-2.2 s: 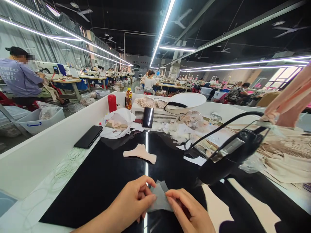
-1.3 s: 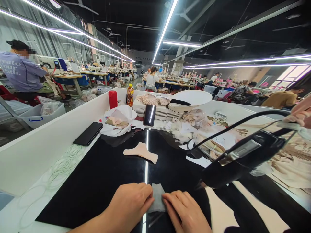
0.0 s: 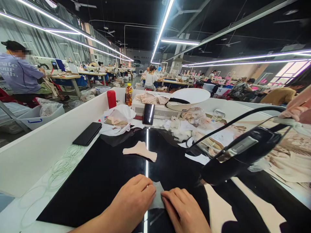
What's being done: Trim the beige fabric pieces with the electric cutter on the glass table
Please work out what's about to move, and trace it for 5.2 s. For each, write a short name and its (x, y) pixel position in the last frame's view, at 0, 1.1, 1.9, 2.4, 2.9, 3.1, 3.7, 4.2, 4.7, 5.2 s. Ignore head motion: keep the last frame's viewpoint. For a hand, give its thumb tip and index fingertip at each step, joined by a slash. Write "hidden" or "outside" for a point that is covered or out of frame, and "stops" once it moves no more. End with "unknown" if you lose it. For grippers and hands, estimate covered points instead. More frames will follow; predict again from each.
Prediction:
grey sheer fabric piece: (157, 197) (160, 198) (167, 208) (169, 210) (168, 210) (168, 211) (167, 211) (167, 211) (169, 210) (170, 209)
black electric cutter: (240, 154) (240, 154) (240, 154) (212, 153) (198, 159) (199, 159) (193, 158) (190, 157) (210, 160) (253, 188)
left hand: (152, 191)/(156, 197) (165, 205)/(164, 195) (168, 217)/(163, 206) (168, 223)/(161, 208) (168, 222)/(161, 208) (168, 222)/(161, 206) (168, 221)/(161, 205) (168, 224)/(161, 207) (169, 223)/(164, 207) (167, 226)/(168, 207)

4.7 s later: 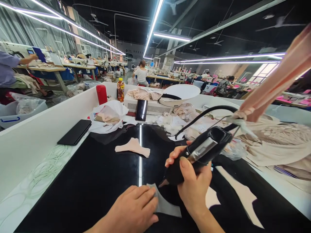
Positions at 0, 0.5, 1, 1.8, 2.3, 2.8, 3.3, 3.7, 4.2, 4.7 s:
grey sheer fabric piece: (162, 203) (163, 202) (164, 202) (155, 190) (154, 187) stops
black electric cutter: (200, 154) (237, 177) (232, 177) (235, 185) (236, 185) (236, 185) (236, 184) (242, 184) (237, 183) (237, 182)
left hand: (162, 216)/(157, 200) (160, 219)/(160, 200) (160, 219)/(161, 201) (177, 216)/(175, 220) (177, 210)/(170, 221) (175, 213)/(173, 221) (174, 212)/(173, 219) (176, 214)/(174, 216) (176, 213)/(175, 215) (176, 213)/(177, 212)
right hand: (179, 155)/(188, 146) (211, 176)/(219, 164) (207, 175)/(216, 164) (209, 183)/(219, 174) (209, 184)/(219, 173) (209, 184)/(219, 175) (209, 184)/(219, 175) (215, 183)/(223, 174) (210, 180)/(219, 172) (211, 179)/(220, 174)

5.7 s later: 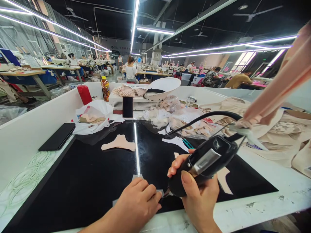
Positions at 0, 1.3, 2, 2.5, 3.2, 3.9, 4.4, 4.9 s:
grey sheer fabric piece: (138, 177) (136, 178) (137, 181) (136, 181) (160, 195) (119, 211) (115, 214) (110, 202)
black electric cutter: (203, 165) (204, 164) (202, 162) (204, 167) (198, 157) (150, 170) (141, 169) (144, 172)
left hand: (163, 201)/(161, 195) (161, 205)/(160, 190) (164, 208)/(161, 192) (162, 209)/(161, 192) (155, 208)/(159, 194) (114, 218)/(116, 208) (107, 211)/(113, 202) (106, 206)/(113, 201)
right hand: (182, 167)/(190, 155) (183, 165)/(191, 154) (180, 164)/(188, 156) (183, 167)/(191, 156) (173, 164)/(182, 156) (127, 179)/(139, 160) (119, 178)/(130, 161) (123, 180)/(131, 164)

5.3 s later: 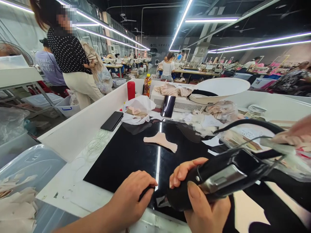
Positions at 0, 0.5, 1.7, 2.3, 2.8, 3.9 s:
grey sheer fabric piece: (155, 189) (179, 194) (179, 194) (175, 195) (170, 196) (173, 179)
black electric cutter: (217, 179) (261, 172) (240, 169) (240, 177) (234, 181) (246, 161)
left hand: (151, 190)/(157, 190) (167, 200)/(182, 182) (171, 228)/(186, 175) (171, 231)/(189, 178) (171, 227)/(188, 186) (168, 178)/(173, 169)
right hand: (190, 177)/(195, 165) (227, 165)/(235, 158) (209, 166)/(216, 156) (207, 175)/(212, 161) (200, 180)/(206, 164) (213, 155)/(226, 151)

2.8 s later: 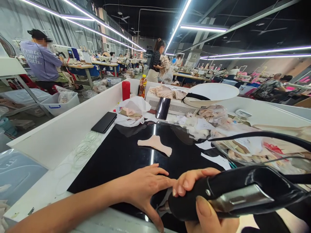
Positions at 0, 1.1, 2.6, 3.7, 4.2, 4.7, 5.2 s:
grey sheer fabric piece: (164, 205) (167, 185) (167, 191) (167, 192) (174, 187) (174, 192) (174, 192)
black electric cutter: (234, 194) (242, 170) (247, 190) (264, 205) (286, 194) (254, 187) (253, 188)
left hand: outside/(183, 193) (162, 184)/(168, 174) (170, 223)/(176, 182) (172, 227)/(175, 184) (164, 189)/(167, 196) (167, 201)/(174, 201) (166, 201)/(174, 201)
right hand: (198, 192)/(204, 174) (210, 163)/(222, 158) (212, 182)/(222, 170) (218, 196)/(227, 182) (236, 178)/(256, 175) (214, 179)/(227, 170) (212, 180)/(224, 171)

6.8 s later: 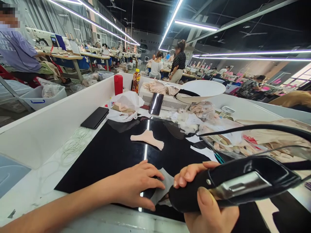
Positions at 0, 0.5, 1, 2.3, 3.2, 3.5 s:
grey sheer fabric piece: (165, 184) (165, 186) (164, 184) (168, 185) (163, 180) (159, 181)
black electric cutter: (232, 185) (248, 181) (249, 174) (263, 178) (257, 150) (257, 150)
left hand: (155, 210)/(168, 193) (156, 212)/(162, 196) (161, 216)/(171, 195) (158, 212)/(171, 196) (154, 179)/(154, 177) (157, 174)/(156, 175)
right hand: (199, 184)/(204, 167) (208, 173)/(218, 165) (210, 166)/(222, 160) (224, 167)/(239, 164) unknown

